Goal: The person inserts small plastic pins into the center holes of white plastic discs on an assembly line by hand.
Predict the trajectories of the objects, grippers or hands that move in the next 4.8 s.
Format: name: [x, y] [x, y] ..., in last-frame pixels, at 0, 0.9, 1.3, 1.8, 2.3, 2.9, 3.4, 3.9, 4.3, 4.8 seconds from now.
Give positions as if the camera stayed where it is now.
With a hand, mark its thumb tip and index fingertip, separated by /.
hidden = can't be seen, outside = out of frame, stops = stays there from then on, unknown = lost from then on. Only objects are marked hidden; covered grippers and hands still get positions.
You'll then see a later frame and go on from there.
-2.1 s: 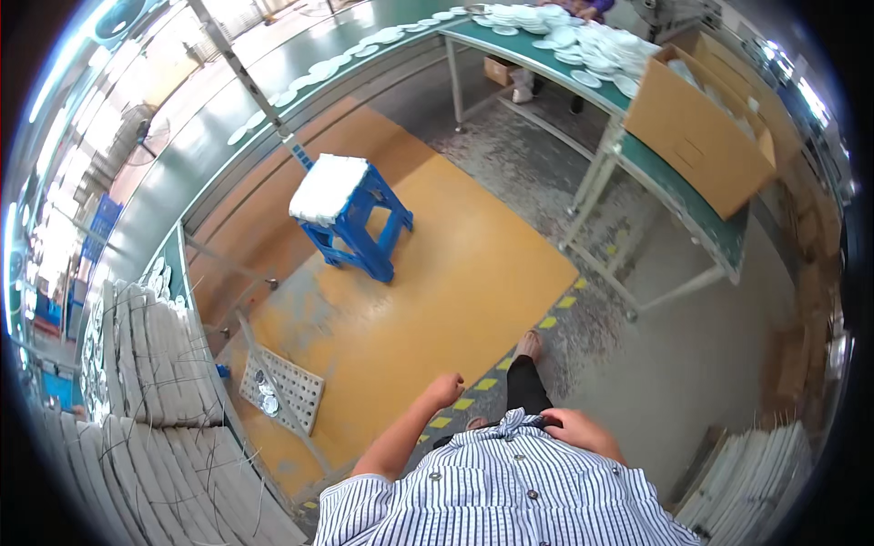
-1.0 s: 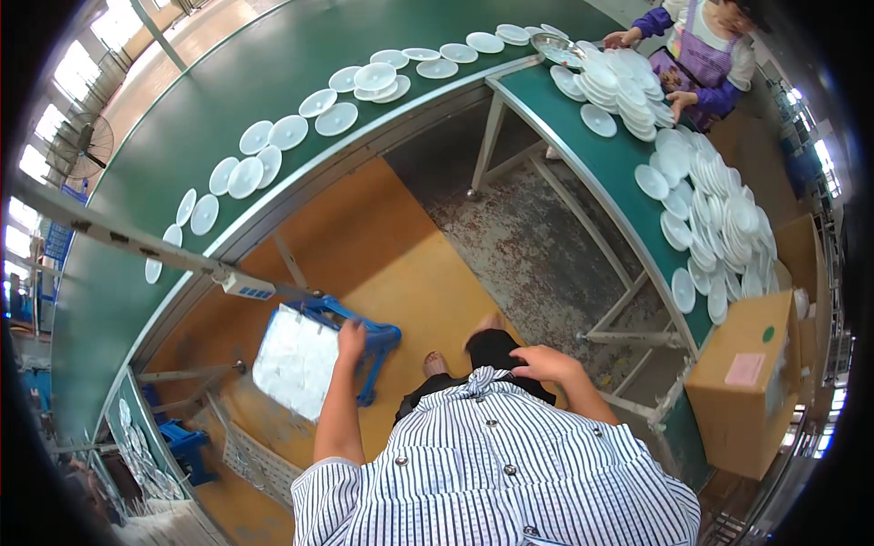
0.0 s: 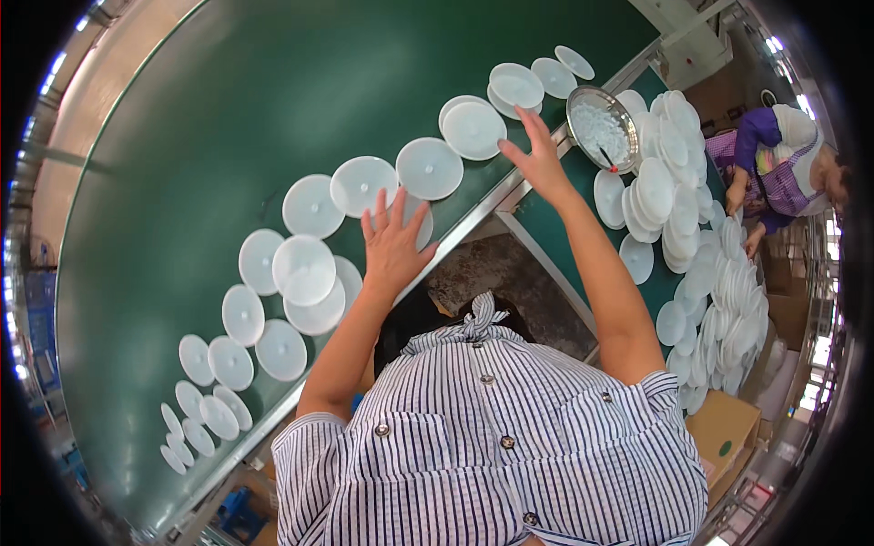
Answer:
metal bowl of plastic pins: [601, 130] [601, 130] [601, 130] [601, 130] [601, 133] [567, 86] [584, 80] [596, 76] [603, 80] [616, 78]
thin black-handled tool: [606, 158] [597, 160] [593, 161] [678, 246] [706, 270] [656, 231] [614, 202] [613, 218] [623, 228] hidden
white plastic disc: [553, 76] [553, 76] [548, 83] [499, 104] [512, 124] stops
white plastic disc: hidden hidden hidden [653, 193] [653, 193] [626, 179] [591, 131] [585, 119] [586, 112] [580, 131]
left hand: [430, 246]/[429, 201] [359, 214]/[363, 189] [533, 106]/[548, 84] [484, 114]/[500, 99] [552, 142]/[554, 147] [516, 87]/[517, 91] [543, 88]/[544, 96] [555, 86]/[558, 96] [566, 79]/[564, 93] [553, 135]/[544, 128]
right hand: [499, 145]/[517, 107] [584, 152]/[588, 134] [599, 170]/[596, 165] [672, 237]/[669, 233] [709, 256]/[708, 247] [648, 228]/[652, 217] [600, 207]/[611, 192] [600, 224]/[609, 202] [614, 232]/[622, 207] [607, 178]/[603, 162]

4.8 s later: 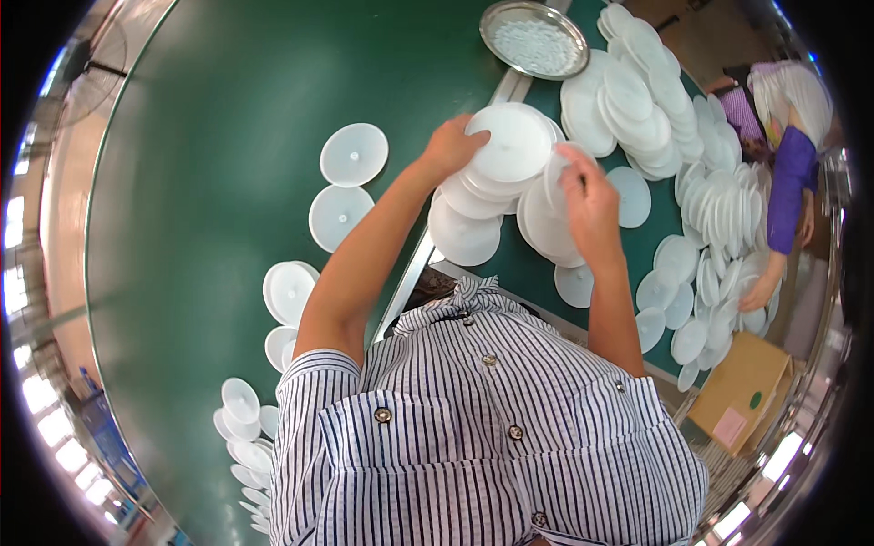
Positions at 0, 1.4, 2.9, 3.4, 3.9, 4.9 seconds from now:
thin black-handled tool: hidden [388, 224] [423, 166] [401, 232] [380, 306] [399, 213]
white plastic disc: [508, 142] [357, 242] [217, 356] stops
white plastic disc: hidden [418, 132] [408, 167] [357, 233] [343, 311] [290, 368]
white plastic disc: hidden hidden hidden [394, 187] [394, 187] [396, 211]
left hand: [484, 135]/[473, 125] [365, 246]/[357, 233] [393, 174]/[381, 154] [375, 228]/[362, 199] [350, 314]/[340, 301] [366, 226]/[351, 200]
right hand: [559, 183]/[551, 160] [395, 230]/[391, 223] [435, 172]/[432, 171] [404, 237]/[399, 229] [405, 307]/[394, 303] [404, 218]/[406, 210]

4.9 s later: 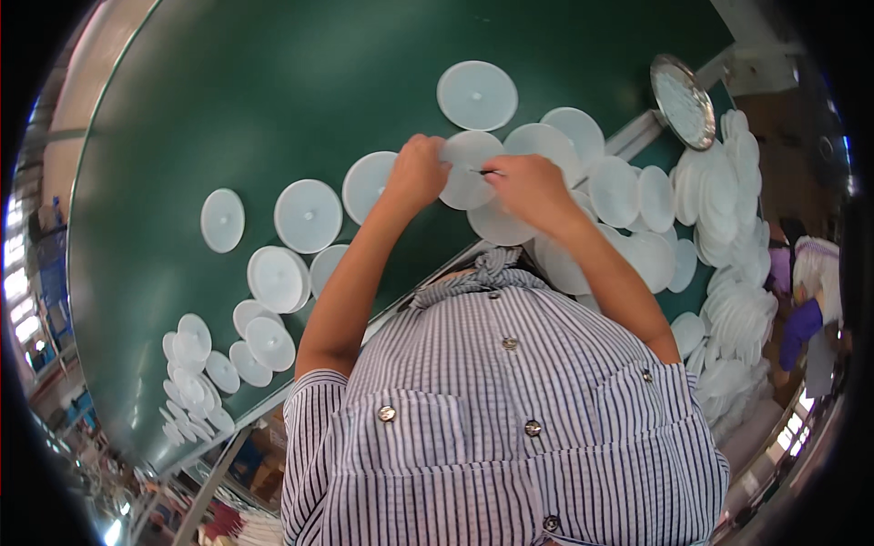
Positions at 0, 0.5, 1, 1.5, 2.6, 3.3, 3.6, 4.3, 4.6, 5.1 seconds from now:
thin black-handled tool: [486, 172] [441, 181] [488, 117] [469, 120] [475, 233] [449, 240] [424, 261] [474, 210] [462, 217] [437, 218]
white plastic disc: [470, 169] [419, 172] [261, 232] stops
white plastic disc: [477, 96] [477, 96] [477, 96] [443, 114] [309, 194] stops
white plastic disc: [500, 216] [500, 216] [500, 216] [500, 216] [500, 216] [424, 250] [400, 273] [291, 321] stops
white plastic disc: [539, 153] [539, 153] [539, 153] [539, 153] [539, 153] [539, 153] [539, 153] [539, 153] [437, 222] [419, 218]
left hand: [436, 169]/[432, 135] [398, 170]/[405, 148] [327, 109]/[307, 93] [430, 129]/[421, 115] [412, 197]/[404, 167] [425, 241]/[425, 220] [392, 257]/[387, 243] [306, 279]/[294, 267] [422, 227]/[404, 210] [414, 218]/[413, 195]
right hand: [491, 179]/[492, 173] [449, 191]/[452, 183] [490, 121]/[494, 120] [474, 126]/[480, 125] [476, 238]/[482, 234] [456, 248]/[461, 245] [437, 269]/[443, 262] [481, 217]/[480, 208] [469, 223]/[471, 219] [456, 236]/[457, 231]

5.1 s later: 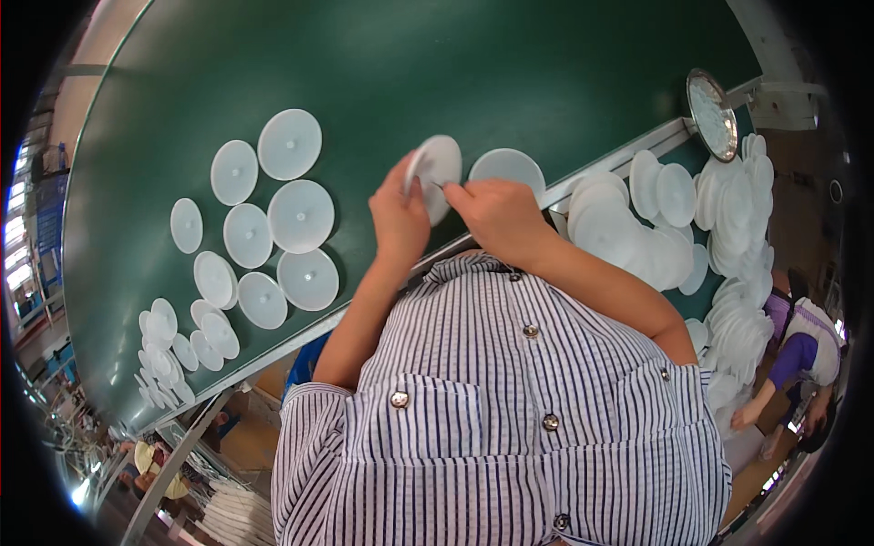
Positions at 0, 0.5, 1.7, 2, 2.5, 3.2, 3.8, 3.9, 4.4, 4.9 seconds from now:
thin black-handled tool: [442, 187] [522, 200] [696, 310] [687, 320] [650, 304] [669, 303] [607, 183] [598, 175] [524, 166] [500, 171]
white plastic disc: [433, 179] [347, 140] [286, 168] [279, 172] stops
white plastic disc: [507, 180] [507, 180] [346, 179] [291, 202] stops
white plastic disc: hidden hidden [613, 233] [613, 233] [600, 224] [598, 215] [531, 152] [514, 142] [487, 152] [469, 165]
white plastic disc: hidden hidden hidden hidden hidden hidden [523, 118] [506, 102] [478, 117] [478, 117]
white plastic disc: hidden hidden [677, 235] [677, 235] [677, 235] [677, 235] [552, 98] [530, 103] stops
left hand: [415, 184]/[417, 158] [329, 140]/[309, 118] [360, 152]/[349, 115] [557, 251]/[605, 208] [563, 259]/[618, 233] [564, 222]/[596, 156] [506, 142]/[490, 92] [488, 132]/[468, 88] [458, 152]/[421, 121] [445, 174]/[421, 152]
right hand: [463, 210]/[465, 204] [527, 205]/[528, 203] [688, 302]/[685, 295] [680, 315]/[679, 308] [645, 301]/[648, 299] [661, 305]/[674, 294] [594, 190]/[604, 174] [585, 183]/[597, 166] [536, 181]/[532, 161] [510, 183]/[503, 170]

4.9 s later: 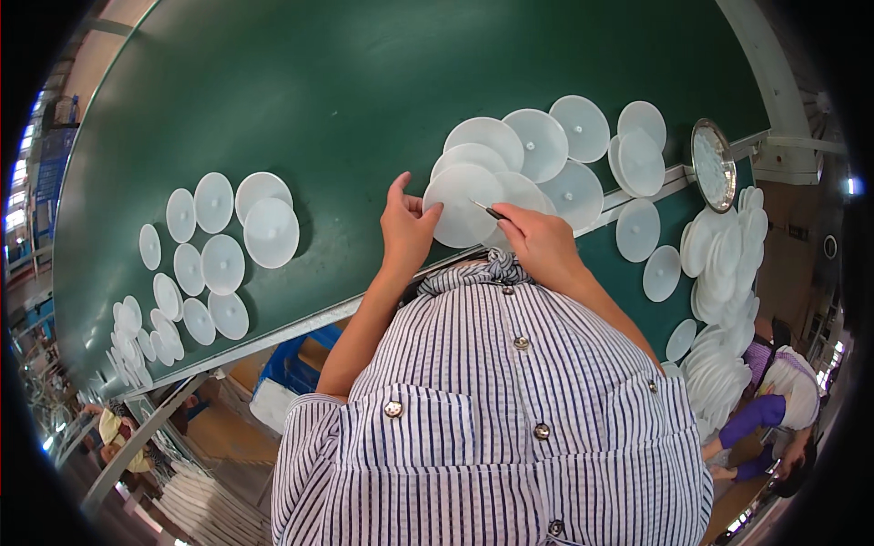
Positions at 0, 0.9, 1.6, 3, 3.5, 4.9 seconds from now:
thin black-handled tool: [493, 213] [461, 206] [436, 186] [445, 224] [455, 180] [460, 179]
white plastic disc: [463, 205] [435, 196] [314, 216] [310, 238] stops
white plastic disc: hidden hidden [430, 212] [427, 223] [345, 185] [345, 185]
white plastic disc: [483, 145] [483, 145] [483, 145] [483, 145] [483, 145] [421, 174]
left hand: [437, 208]/[415, 182] [416, 212]/[411, 194] [309, 219]/[296, 205] [412, 225]/[409, 200] [327, 184]/[301, 163] [411, 184]/[405, 172]
right hand: [503, 226]/[496, 212] [477, 219]/[469, 204] [450, 198]/[442, 187] [458, 233]/[449, 222] [463, 190]/[461, 181] [469, 187]/[462, 176]

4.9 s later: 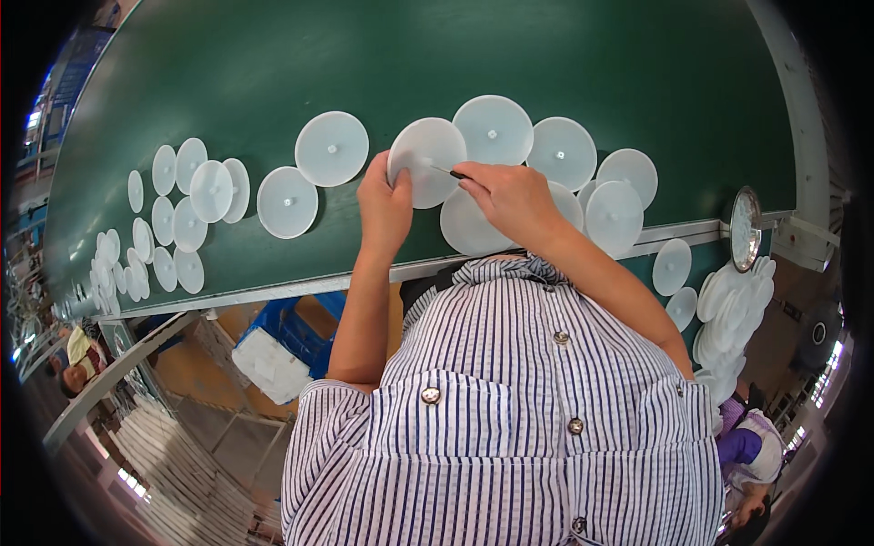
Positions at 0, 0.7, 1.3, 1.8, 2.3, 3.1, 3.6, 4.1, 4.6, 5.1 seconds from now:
thin black-handled tool: [457, 175] [470, 177] [443, 187] [478, 214] [469, 214] [485, 141] [479, 149] [470, 218] [461, 231] [466, 223]
white plastic disc: [426, 162] [445, 166] [430, 192] [350, 245] stops
white plastic disc: [475, 221] [475, 221] [475, 221] [475, 221] [456, 232] [391, 188] [363, 210] stops
white plastic disc: [492, 132] [492, 132] [492, 132] [492, 132] [492, 132] [492, 132] [455, 155] [400, 157] stops
white plastic disc: hidden hidden hidden hidden [475, 245] [475, 245] [475, 245] [475, 245] [463, 238] [457, 253]
left hand: [405, 169]/[404, 156] [419, 176]/[419, 155] [401, 189]/[394, 169] [380, 231]/[342, 222] [442, 238]/[429, 213] [388, 176]/[362, 162] [455, 163]/[445, 138] [393, 177]/[359, 168] [437, 237]/[415, 228] [425, 243]/[419, 241]
right hand: [466, 185]/[462, 172] [481, 188]/[472, 172] [457, 197]/[448, 187] [489, 224]/[485, 214] [480, 223]/[474, 213] [493, 147]/[490, 142] [492, 151]/[484, 149] [479, 220]/[471, 213] [474, 237]/[467, 229] [480, 228]/[469, 218]

